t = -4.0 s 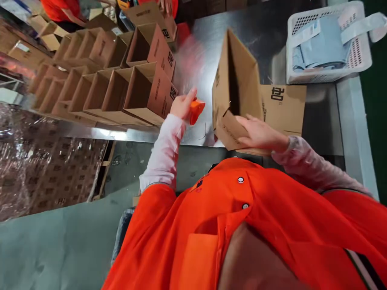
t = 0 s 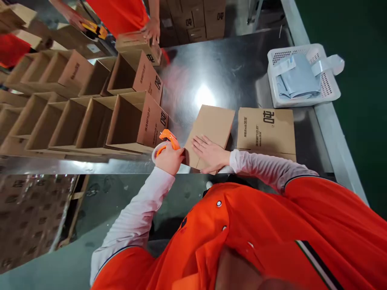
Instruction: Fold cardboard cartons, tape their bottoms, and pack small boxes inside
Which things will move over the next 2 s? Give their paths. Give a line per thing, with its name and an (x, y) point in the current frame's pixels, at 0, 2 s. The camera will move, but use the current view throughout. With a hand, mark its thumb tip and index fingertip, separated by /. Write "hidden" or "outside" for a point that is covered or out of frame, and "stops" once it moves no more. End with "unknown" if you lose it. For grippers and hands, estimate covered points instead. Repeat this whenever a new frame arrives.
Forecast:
brown cardboard carton: (209, 137) (215, 130)
orange tape dispenser: (166, 145) (212, 123)
left hand: (183, 156)/(182, 151) (215, 131)/(210, 118)

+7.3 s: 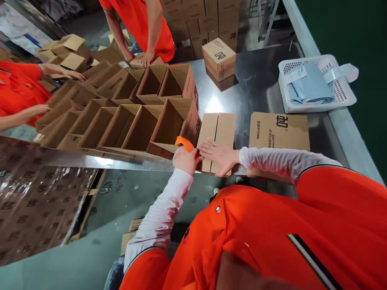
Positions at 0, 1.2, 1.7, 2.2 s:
brown cardboard carton: (216, 142) (209, 154) (212, 149) (215, 143)
orange tape dispenser: (183, 147) hidden (197, 127) (200, 160)
right hand: (214, 177)/(199, 154) (198, 183)/(186, 167) unknown

